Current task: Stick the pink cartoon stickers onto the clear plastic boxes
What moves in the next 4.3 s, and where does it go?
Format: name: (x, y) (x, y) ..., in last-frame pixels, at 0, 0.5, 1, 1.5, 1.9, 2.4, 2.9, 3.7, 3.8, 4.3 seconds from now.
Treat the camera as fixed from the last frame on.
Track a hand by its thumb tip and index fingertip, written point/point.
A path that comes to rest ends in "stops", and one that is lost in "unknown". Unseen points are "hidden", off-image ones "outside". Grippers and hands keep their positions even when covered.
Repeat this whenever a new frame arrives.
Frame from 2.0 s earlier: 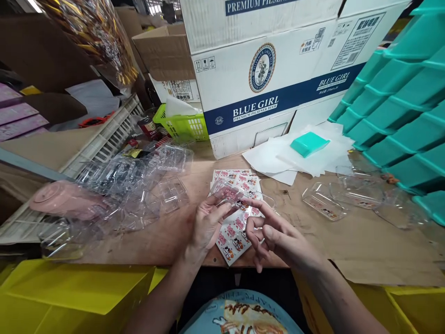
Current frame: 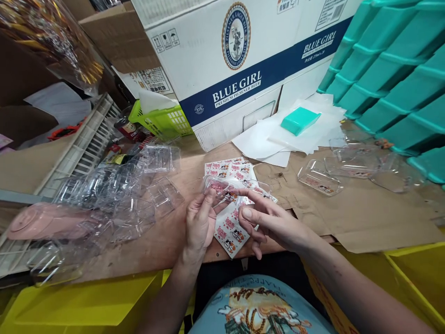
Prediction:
clear plastic box: (219, 192) (218, 190) (215, 181) (226, 184) (231, 188) (236, 193) (234, 191) (316, 135) (327, 127) (327, 127)
partly used sticker sheet: (232, 230) (232, 230) (232, 230) (232, 230) (232, 230) (232, 230) (232, 230) (235, 202) (234, 205) (238, 211)
left hand: (214, 193)/(217, 191) (217, 190)/(220, 191) (218, 186)/(219, 186) (228, 192)/(227, 189) (235, 191)/(240, 189) (244, 194)/(248, 192) (241, 193)/(239, 192) (268, 223)/(252, 184) (268, 227)/(253, 186) (236, 189)/(231, 184)
right hand: (244, 213)/(229, 193) (227, 219)/(228, 187) (233, 238)/(240, 182) (246, 259)/(255, 194) (269, 223)/(251, 197) (262, 200)/(259, 204) (267, 199)/(275, 170) (301, 162)/(304, 148) (272, 186)/(268, 169) (247, 176)/(241, 153)

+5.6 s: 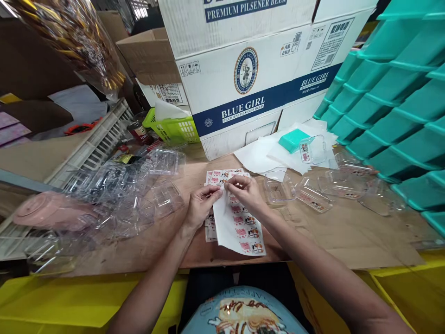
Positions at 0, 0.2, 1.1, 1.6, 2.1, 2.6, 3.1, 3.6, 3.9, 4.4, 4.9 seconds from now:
clear plastic box: (278, 190) (278, 190) (286, 187) (264, 195) (242, 198) stops
partly used sticker sheet: (238, 221) (232, 212) (170, 178) stops
pink cartoon sticker: (231, 186) (242, 172) (347, 141) (299, 178) (264, 195) (241, 202) stops
left hand: (222, 192)/(222, 190) (217, 190)/(214, 184) (264, 200)/(280, 187) (256, 189)/(256, 185) (246, 206)/(241, 194) (247, 209)/(244, 199) stops
right hand: (227, 183)/(228, 189) (245, 166)/(243, 171) (338, 169)/(346, 150) (321, 219)/(314, 192) (298, 236)/(274, 201) (274, 234)/(252, 210) (273, 232)/(251, 210) (269, 228)/(250, 209) (267, 229)/(249, 208) (272, 230)/(252, 209) (269, 227)/(250, 209)

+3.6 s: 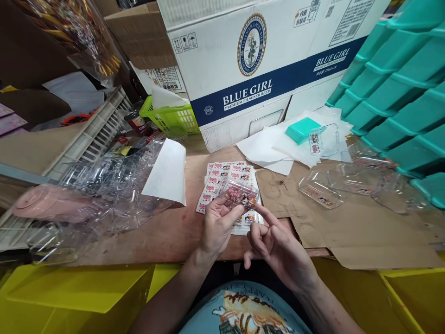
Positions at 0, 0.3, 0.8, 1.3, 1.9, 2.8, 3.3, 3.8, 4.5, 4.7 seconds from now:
clear plastic box: (240, 195) (239, 194) (239, 193) (240, 194) (241, 194) (239, 188) (386, 149) (378, 159) stops
partly used sticker sheet: (167, 173) (167, 173) (167, 173) (167, 173) (167, 173) (167, 173) (165, 172) (227, 192) (239, 228) (247, 224)
left hand: (247, 206)/(243, 192) (246, 205)/(242, 193) (247, 203)/(242, 195) (247, 203)/(244, 194) (247, 205)/(244, 192) (239, 195)/(240, 194) (187, 190)/(154, 161) (235, 224)/(252, 210) (223, 194)/(226, 194) (225, 198)/(227, 194)
right hand: (273, 228)/(252, 205) (271, 229)/(251, 205) (276, 230)/(254, 205) (272, 226)/(252, 205) (269, 223)/(251, 202) (258, 222)/(256, 192) (373, 154)/(407, 131) (234, 184)/(234, 179) (228, 197)/(224, 193) (227, 194)/(224, 196)

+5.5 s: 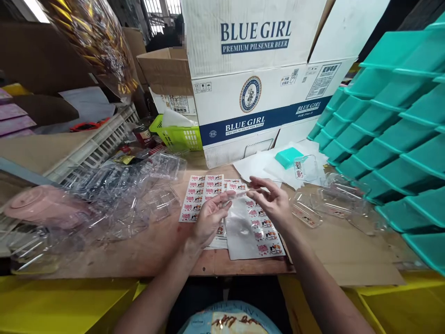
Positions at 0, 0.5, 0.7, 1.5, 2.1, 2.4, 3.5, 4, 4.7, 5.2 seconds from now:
clear plastic box: hidden hidden hidden (174, 180) (221, 197) (223, 217) (226, 216) (227, 215) (229, 214) (231, 213)
pink cartoon sticker: (238, 193) (231, 197) (240, 189) (200, 156) (250, 161) (242, 207) (232, 217) stops
left hand: (233, 214)/(237, 196) (220, 197)/(233, 196) (227, 203)/(230, 190) (190, 203)/(199, 168) (221, 205)/(229, 204) (229, 221)/(229, 209) (236, 225)/(234, 212) stops
right hand: (245, 195)/(247, 182) (235, 202)/(235, 188) (255, 181)/(254, 184) (199, 204)/(205, 164) (231, 207)/(253, 166) (296, 241)/(252, 207) (272, 243)/(242, 222) (272, 243)/(243, 220) (272, 242)/(242, 220) (266, 242)/(242, 220)

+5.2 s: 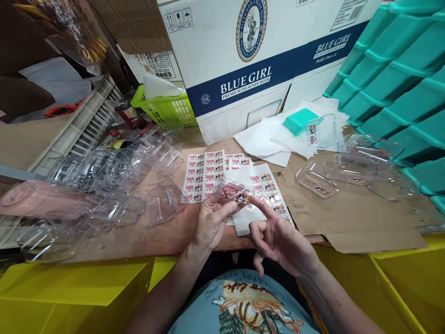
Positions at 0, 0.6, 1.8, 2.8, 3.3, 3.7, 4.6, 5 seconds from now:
clear plastic box: (232, 194) (232, 193) (364, 139) (370, 149) stops
clear plastic box: hidden hidden hidden hidden hidden hidden (180, 158) (230, 168)
pink cartoon sticker: hidden hidden hidden (251, 174) (276, 167) (262, 157) (209, 131) (272, 109)
left hand: (238, 203)/(236, 190) (217, 188)/(233, 188) (249, 197)/(242, 174) (244, 189)/(245, 187) (233, 183)/(234, 175) (252, 197)/(258, 177) (193, 166)/(180, 155) (177, 156)/(174, 150)
right hand: (276, 220)/(247, 197) (264, 225)/(248, 196) (348, 146)/(367, 126) (247, 190)/(242, 188) (285, 163)/(282, 171) (272, 170)/(267, 167) (196, 184)/(212, 141) (220, 180)/(263, 127)

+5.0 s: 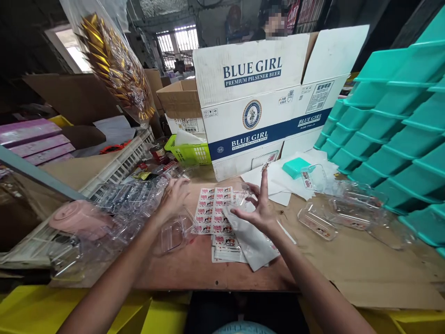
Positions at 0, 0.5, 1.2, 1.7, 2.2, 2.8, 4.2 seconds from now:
clear plastic box: (238, 202) (233, 218) (237, 221) (238, 220) (237, 220) (235, 222) (346, 186)
partly used sticker sheet: (256, 234) (256, 234) (256, 234) (256, 234) (256, 234) (256, 234) (262, 225)
pink cartoon sticker: (268, 162) (264, 182) (242, 219) (241, 219) (240, 219) (240, 221) hidden
left hand: (196, 189)/(194, 184) (238, 218)/(238, 208) (245, 228)/(240, 218) (246, 228)/(242, 216) (245, 228)/(240, 217) (238, 220)/(237, 220) (243, 212)/(238, 211)
right hand: (230, 211)/(262, 173) (269, 237)/(268, 193) (282, 261)/(254, 228) (278, 257)/(253, 227) (274, 252)/(252, 226) (263, 248)/(250, 226) (282, 197)/(285, 181)

